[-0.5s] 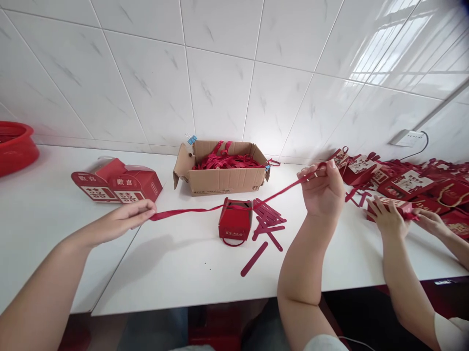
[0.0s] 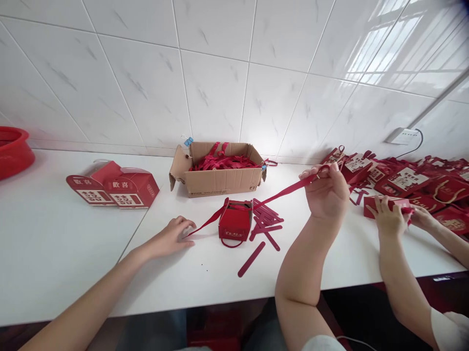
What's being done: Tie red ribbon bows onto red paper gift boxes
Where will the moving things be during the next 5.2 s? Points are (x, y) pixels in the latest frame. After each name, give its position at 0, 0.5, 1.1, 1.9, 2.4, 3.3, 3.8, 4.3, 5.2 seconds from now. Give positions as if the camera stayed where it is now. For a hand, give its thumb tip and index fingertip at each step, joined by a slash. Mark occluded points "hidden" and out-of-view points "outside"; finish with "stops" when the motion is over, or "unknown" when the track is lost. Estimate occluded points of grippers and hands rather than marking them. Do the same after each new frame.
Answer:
small red paper gift box: (235, 221) (235, 221) (235, 221) (197, 258) (158, 315) stops
red satin ribbon: (237, 204) (234, 207) (233, 215) (212, 226) (196, 191) (185, 200) (189, 203) (186, 204) (205, 179)
left hand: (195, 241)/(195, 232) (174, 193)/(177, 196) (229, 154)/(226, 158) (210, 152)/(208, 154) (211, 154)/(206, 158) (182, 141)/(184, 144) (190, 142)/(191, 148) (202, 150)/(203, 155) (227, 153)/(221, 150)

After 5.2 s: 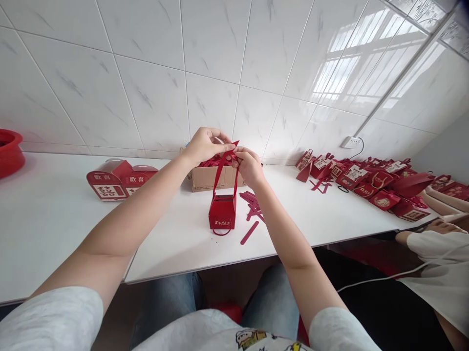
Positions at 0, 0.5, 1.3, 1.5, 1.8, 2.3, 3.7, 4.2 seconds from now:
red satin ribbon: (223, 164) (227, 163) (231, 171) (236, 170) (239, 168) (237, 171) (229, 207) (226, 198)
left hand: (238, 147)/(232, 146) (233, 150)/(230, 147) (224, 204)/(232, 181) (229, 211)/(237, 195) (231, 213)/(236, 184) (244, 158)/(244, 163) (194, 181)/(192, 182) (226, 151)/(226, 153)
right hand: (233, 149)/(232, 153) (233, 152)/(236, 154) (236, 169)/(238, 172) (241, 160)/(237, 162) (248, 160)/(245, 161) (243, 166)/(241, 168) (282, 230)/(283, 234) (254, 157)/(256, 159)

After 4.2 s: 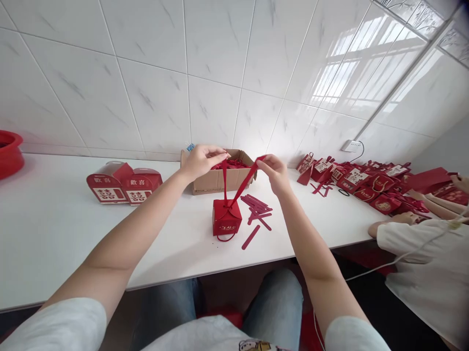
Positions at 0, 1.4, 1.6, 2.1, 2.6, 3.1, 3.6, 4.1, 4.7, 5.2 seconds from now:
left hand: (230, 155)/(229, 157) (224, 202)/(224, 207) (220, 204)/(222, 208) (220, 205)/(219, 210) (217, 205)/(218, 209) (219, 204)/(219, 210) (215, 209)/(219, 210) (206, 197)/(206, 211) (220, 176)/(221, 179) (225, 159)/(224, 163)
right hand: (258, 162)/(260, 163) (224, 223)/(222, 204) (225, 222)/(222, 203) (225, 222)/(224, 202) (224, 223)/(225, 202) (235, 212)/(235, 214) (236, 214)/(238, 217) (247, 221)/(241, 237) (260, 178)/(255, 177) (243, 162)/(241, 167)

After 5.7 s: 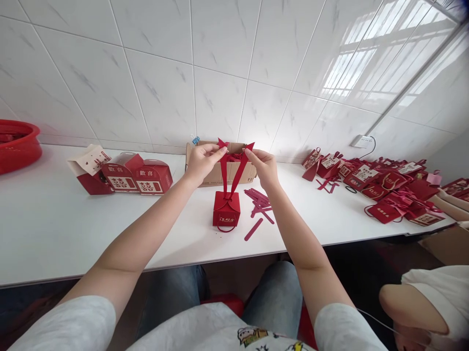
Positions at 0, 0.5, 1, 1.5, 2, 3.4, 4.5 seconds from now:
red satin ribbon: (228, 196) (227, 200) (229, 201) (236, 197) (234, 191) (240, 189) (238, 190)
left hand: (226, 148)/(224, 153) (222, 200)/(224, 197) (224, 196)/(220, 200) (231, 195)/(226, 197) (227, 192)/(225, 193) (236, 183)/(240, 184) (236, 186)/(240, 181)
right hand: (247, 150)/(242, 154) (239, 204)/(236, 199) (239, 200)/(240, 203) (252, 192)/(246, 193) (251, 186)/(247, 184) (241, 197)/(243, 199) (237, 189)/(235, 191)

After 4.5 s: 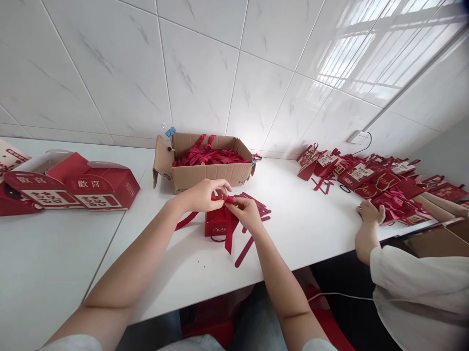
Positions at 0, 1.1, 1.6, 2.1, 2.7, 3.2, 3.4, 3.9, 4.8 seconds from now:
red satin ribbon: (229, 206) (225, 207) (224, 206) (222, 210) (222, 210) (223, 214) (219, 213) stops
left hand: (225, 203)/(231, 194) (218, 201)/(204, 207) (219, 205)/(210, 210) (217, 213)/(207, 215) (225, 190)/(218, 189) (222, 212)/(221, 209) (220, 218)/(221, 209) (219, 214)/(218, 210) (216, 212)/(221, 211)
right hand: (227, 204)/(224, 205) (229, 213)/(227, 211) (229, 207)/(229, 208) (226, 209)/(225, 211) (220, 212)/(219, 220) (222, 213)/(228, 210) (220, 214)/(222, 211) (218, 217)/(218, 213) (224, 213)/(220, 212)

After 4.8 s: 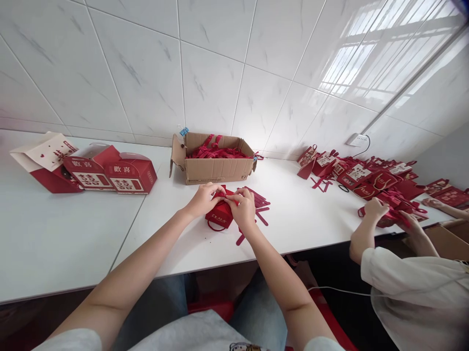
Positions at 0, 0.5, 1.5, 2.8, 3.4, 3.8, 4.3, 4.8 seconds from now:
right hand: (227, 197)/(224, 197) (225, 197)/(225, 204) (237, 202)/(236, 194) (234, 201)/(223, 196) (234, 208)/(235, 199) (237, 205)/(242, 204) (230, 202)/(221, 201) (233, 203)/(224, 198)

